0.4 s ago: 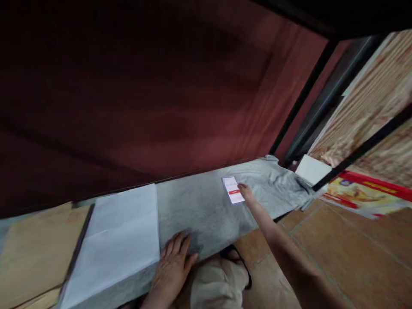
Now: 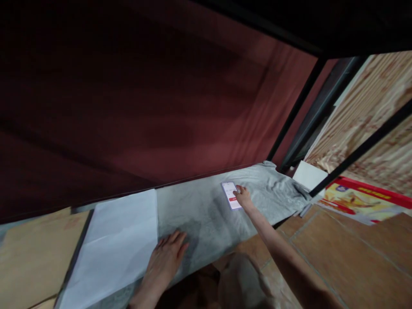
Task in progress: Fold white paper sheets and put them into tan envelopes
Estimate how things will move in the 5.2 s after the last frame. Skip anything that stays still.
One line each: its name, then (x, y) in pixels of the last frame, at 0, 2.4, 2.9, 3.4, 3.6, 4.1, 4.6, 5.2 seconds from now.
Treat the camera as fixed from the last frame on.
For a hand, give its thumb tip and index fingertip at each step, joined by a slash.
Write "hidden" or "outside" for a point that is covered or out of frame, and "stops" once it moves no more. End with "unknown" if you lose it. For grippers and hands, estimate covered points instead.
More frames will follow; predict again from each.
white paper sheet: (116, 244) (157, 237) (161, 237) (164, 238) (164, 240) (165, 240) (167, 232) (165, 219)
left hand: (182, 243)/(184, 234) (139, 226)/(124, 221) (146, 227)/(138, 216) (141, 228)/(132, 212) (146, 233)/(157, 212) (162, 235)/(173, 215) (156, 222)/(143, 208) (148, 213)/(143, 215)
right hand: (230, 193)/(229, 188) (179, 221)/(177, 220) (180, 217)/(181, 216) unknown

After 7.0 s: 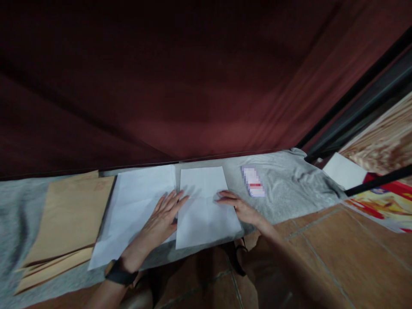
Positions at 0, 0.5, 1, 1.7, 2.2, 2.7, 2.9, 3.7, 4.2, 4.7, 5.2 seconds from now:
white paper sheet: (205, 203) (206, 205) (207, 191) (206, 186) (209, 201) (207, 187) stops
left hand: (173, 221)/(188, 202) (176, 225)/(194, 214) (187, 210)/(189, 212) (191, 198)/(190, 200) (181, 218)/(196, 214) (189, 199)/(188, 205) (188, 197)/(186, 203) (187, 195)/(183, 201) (188, 192)/(183, 197) (188, 189)/(183, 194) (188, 187)/(183, 192)
right hand: (224, 211)/(217, 205) (229, 218)/(222, 211) (227, 200)/(226, 201) (227, 193)/(226, 195) (230, 209)/(224, 208) (231, 195)/(231, 203) (230, 194)/(230, 200) (228, 192)/(230, 196) (227, 188)/(229, 191) (227, 186)/(230, 189) (227, 184)/(230, 187)

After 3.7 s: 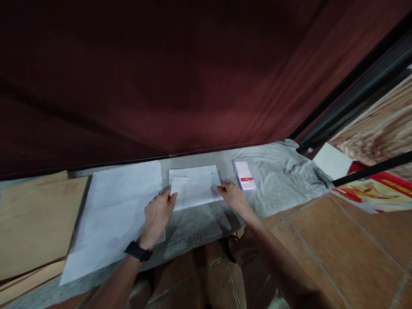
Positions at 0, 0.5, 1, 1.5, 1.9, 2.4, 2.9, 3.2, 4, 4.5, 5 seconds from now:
left hand: (174, 195)/(170, 200) (175, 190)/(170, 196) (175, 188)/(170, 192) (175, 186)/(170, 190) (175, 185)/(170, 189) (175, 185)/(170, 188) (176, 184)/(172, 183) (195, 189)/(192, 177) (183, 192)/(177, 181) (176, 196)/(175, 183) (178, 203)/(178, 189)
right hand: (218, 188)/(220, 191) (217, 184)/(220, 186) (218, 182)/(221, 184) (217, 180)/(220, 182) (219, 179)/(221, 177) (190, 188)/(192, 176) (190, 191)/(192, 178) (195, 190)/(192, 178) (205, 182)/(208, 172) (206, 182)/(209, 172) (193, 189)/(195, 178)

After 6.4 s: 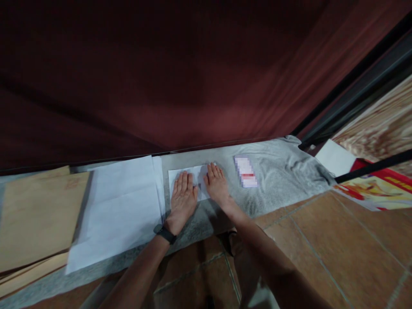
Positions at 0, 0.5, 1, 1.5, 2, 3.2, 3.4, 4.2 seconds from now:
right hand: (205, 177)/(207, 167) (197, 182)/(197, 171) (206, 179)/(210, 168) (199, 182)/(199, 170) (202, 183)/(202, 172) (208, 182)/(210, 170) (211, 181)/(214, 170) (218, 180)/(218, 182)

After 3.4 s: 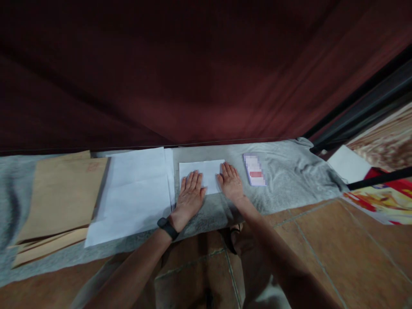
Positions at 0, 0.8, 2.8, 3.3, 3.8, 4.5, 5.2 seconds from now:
left hand: (204, 189)/(202, 175) (203, 189)/(199, 175) (212, 197)/(220, 207) (214, 197)/(213, 183) (204, 184)/(204, 171) (203, 182)/(198, 170) (212, 190)/(214, 176)
right hand: (219, 176)/(223, 165) (225, 176)/(226, 178) (227, 176)/(222, 172) unknown

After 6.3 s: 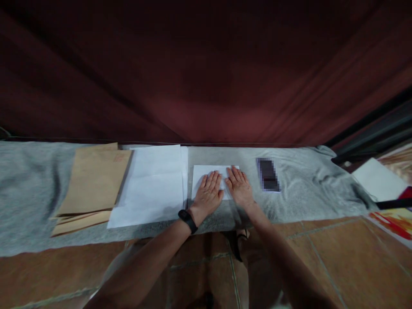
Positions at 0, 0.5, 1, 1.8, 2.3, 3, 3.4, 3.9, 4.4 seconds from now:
left hand: (222, 192)/(222, 176) (213, 186)/(212, 172) (214, 181)/(215, 169) (207, 180)/(203, 167) (217, 186)/(216, 172) (211, 185)/(209, 171) (213, 186)/(214, 172) (213, 186)/(214, 172) unknown
right hand: (227, 181)/(228, 170) (231, 179)/(234, 169) (217, 180)/(216, 170) (230, 179)/(233, 169) (222, 182)/(224, 171) (234, 178)/(237, 168) (217, 185)/(216, 174) (229, 179)/(231, 168) (240, 174)/(241, 172)

